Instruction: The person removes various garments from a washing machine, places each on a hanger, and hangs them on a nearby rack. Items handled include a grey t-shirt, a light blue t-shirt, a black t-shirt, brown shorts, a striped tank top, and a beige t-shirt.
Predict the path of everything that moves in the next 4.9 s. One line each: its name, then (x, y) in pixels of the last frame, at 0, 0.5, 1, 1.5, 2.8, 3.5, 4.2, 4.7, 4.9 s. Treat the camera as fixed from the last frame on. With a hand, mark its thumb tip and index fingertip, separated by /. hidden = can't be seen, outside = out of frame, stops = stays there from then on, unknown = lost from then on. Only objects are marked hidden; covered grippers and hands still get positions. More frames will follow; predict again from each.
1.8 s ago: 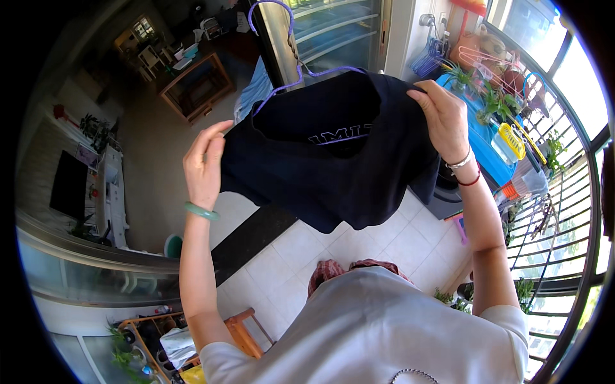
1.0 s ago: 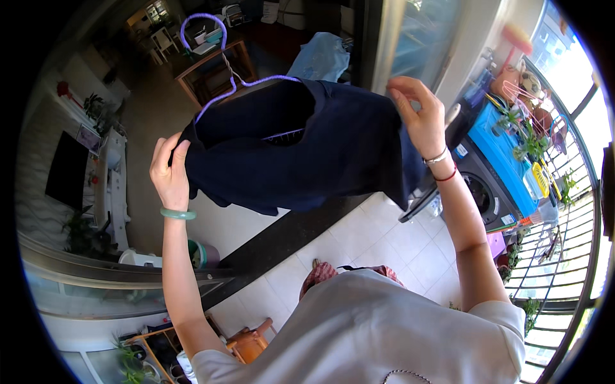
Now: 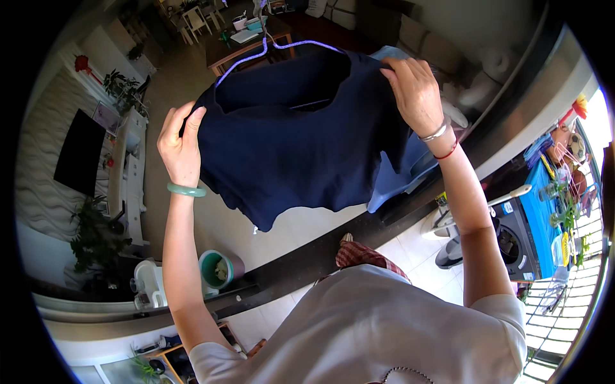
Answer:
black t-shirt: (300, 139) (298, 76) (310, 56) (323, 38) (360, 71) (393, 89) (398, 85) stops
purple wire hanger: (270, 47) (259, 11) outside outside (380, 67) (420, 82) hidden hidden hidden
left hand: (202, 109)/(195, 105) (208, 59)/(205, 56) (247, 23)/(245, 19) (275, 6)/(273, 2) (349, 41)/(348, 43) (404, 59)/(404, 57) (407, 120)/(412, 135) (425, 225)/(427, 239) (435, 247)/(434, 256)
right hand: (384, 71)/(386, 61) (383, 40)/(389, 33) (379, 21)/(382, 14) (376, 4)/(379, 9) (385, 88)/(389, 88) (423, 102)/(426, 108) (424, 151)/(417, 145) (422, 276)/(427, 259) (435, 287)/(438, 275)

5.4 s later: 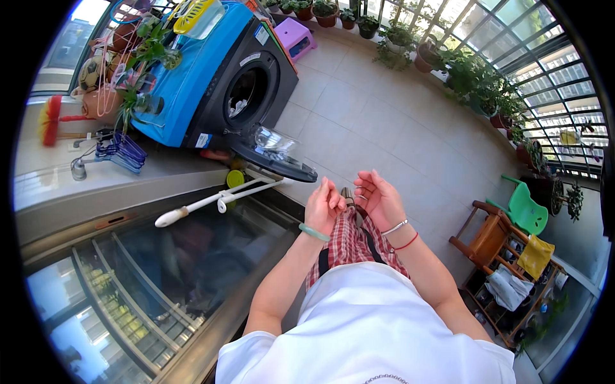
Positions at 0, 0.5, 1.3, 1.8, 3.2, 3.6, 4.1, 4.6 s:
brown shorts: hidden hidden hidden (269, 93) (306, 164) (325, 227) (333, 243) (378, 207)
left hand: (323, 178)/(334, 187) (290, 113)/(298, 115) (220, 103)/(224, 106) (258, 111)/(257, 108) (304, 173)/(283, 163) (317, 232)/(309, 222) (253, 226)/(237, 221) (341, 231)/(338, 228)
right hand: (376, 172)/(360, 175) (342, 100)/(329, 106) (308, 100)/(300, 105) (292, 93)/(292, 109) (307, 129)/(311, 134) (350, 166)/(360, 144) (398, 184)/(400, 166) (407, 201)/(407, 195)

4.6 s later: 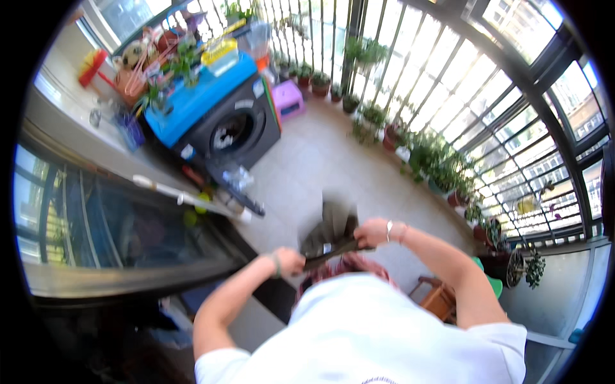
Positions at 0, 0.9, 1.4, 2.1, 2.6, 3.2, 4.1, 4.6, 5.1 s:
brown shorts: (332, 230) (347, 171) (339, 185) (330, 180) (359, 200) (357, 166) (293, 101) (284, 76) (283, 51)
left hand: (294, 247)/(293, 243) (342, 133)/(331, 127) (340, 114)/(338, 123) (311, 136)/(312, 135) (362, 162)/(349, 157) (314, 158)/(311, 153) (264, 106)/(259, 101) (269, 84)/(265, 82) (292, 55)/(289, 54)
right hand: (358, 228)/(358, 224) (348, 121)/(348, 110) (379, 196)/(381, 190) (395, 159)/(390, 157) (379, 152)/(379, 152) (396, 159)/(404, 154) (322, 90)/(323, 86) (303, 70)/(305, 72) (287, 39)/(288, 41)

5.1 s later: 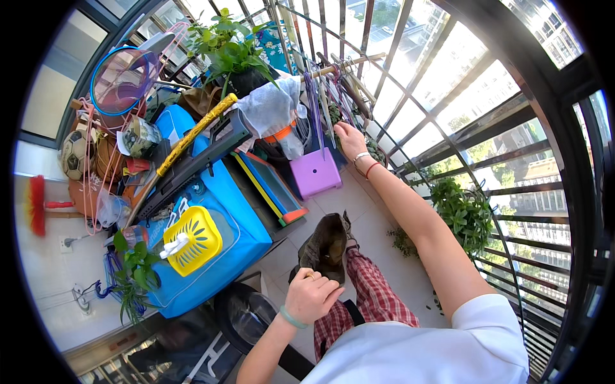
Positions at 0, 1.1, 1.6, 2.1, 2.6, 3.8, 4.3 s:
brown shorts: (325, 250) (332, 241) (326, 325) outside outside outside outside
cream plastic hanger: (336, 113) (342, 104) (380, 199) outside outside outside hidden
left hand: (340, 290)/(334, 289) (351, 286)/(345, 285) (330, 358)/(325, 359) outside outside outside unknown
right hand: (335, 126)/(338, 122) (354, 129)/(353, 119) (389, 230)/(377, 227) outside outside outside unknown

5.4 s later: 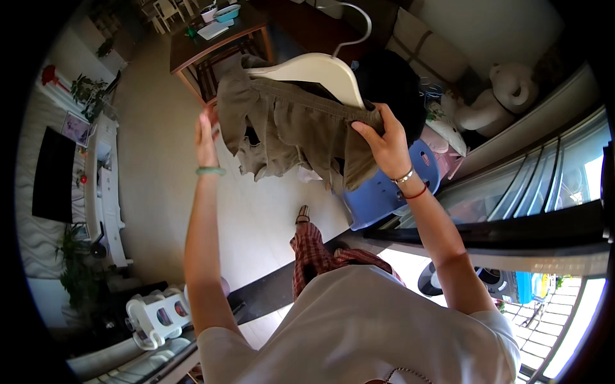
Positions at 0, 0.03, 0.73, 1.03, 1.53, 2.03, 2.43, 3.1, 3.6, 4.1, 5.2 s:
brown shorts: (298, 130) (299, 123) (351, 58) (350, 66) (319, 42) (373, 92) (389, 108) (385, 107) (385, 107) (385, 107) hidden
cream plastic hanger: (325, 69) (328, 65) outside (422, 8) (358, 30) (434, 83) (439, 102) (436, 101) (436, 101) hidden hidden
left hand: (206, 117)/(212, 110) (208, 117)/(215, 112) (265, 98)/(276, 100) (252, 109)/(267, 115) (289, 150)/(295, 155) (306, 139)/(304, 141) (328, 149)/(316, 153) (352, 139)/(360, 148) (400, 253)/(408, 264) (419, 310)/(420, 317) (469, 304)/(465, 303)
right hand: (356, 123)/(366, 110) (355, 119)/(366, 107) (416, 38)/(422, 38) (416, 55)/(419, 54) (351, 74)/(356, 77) (421, 110)/(420, 111) (429, 126)/(431, 138) (436, 159)/(423, 148) (415, 310)/(418, 286) (411, 345)/(414, 338) (464, 329)/(465, 323)

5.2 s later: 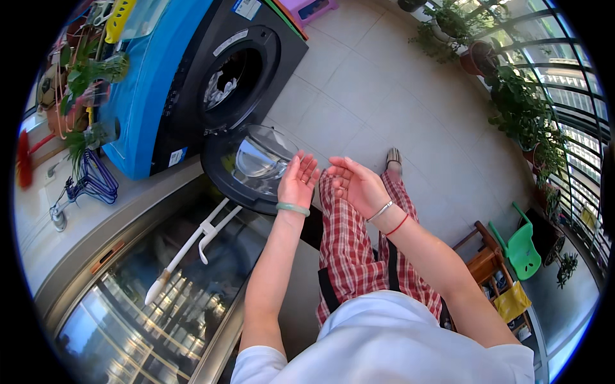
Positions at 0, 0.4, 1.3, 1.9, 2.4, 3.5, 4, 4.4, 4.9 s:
pink striped tank top: hidden (221, 64) (233, 66) (265, 88) (307, 116) (301, 378) outside outside outside
left hand: (291, 153)/(297, 148) (240, 80)/(238, 82) (232, 76)/(227, 76) (282, 146)/(291, 145) (266, 120)/(270, 113) (232, 243)/(217, 219) (197, 245)/(91, 223) (119, 238)/(96, 221) (82, 271)/(93, 251)
right hand: (348, 156)/(330, 159) (330, 117)/(319, 120) (305, 94)/(296, 97) (275, 97)/(269, 99) (362, 135)/(354, 128) (367, 367)/(384, 352) (322, 370)/(316, 360) (527, 305)/(560, 268) (506, 304)/(502, 321)

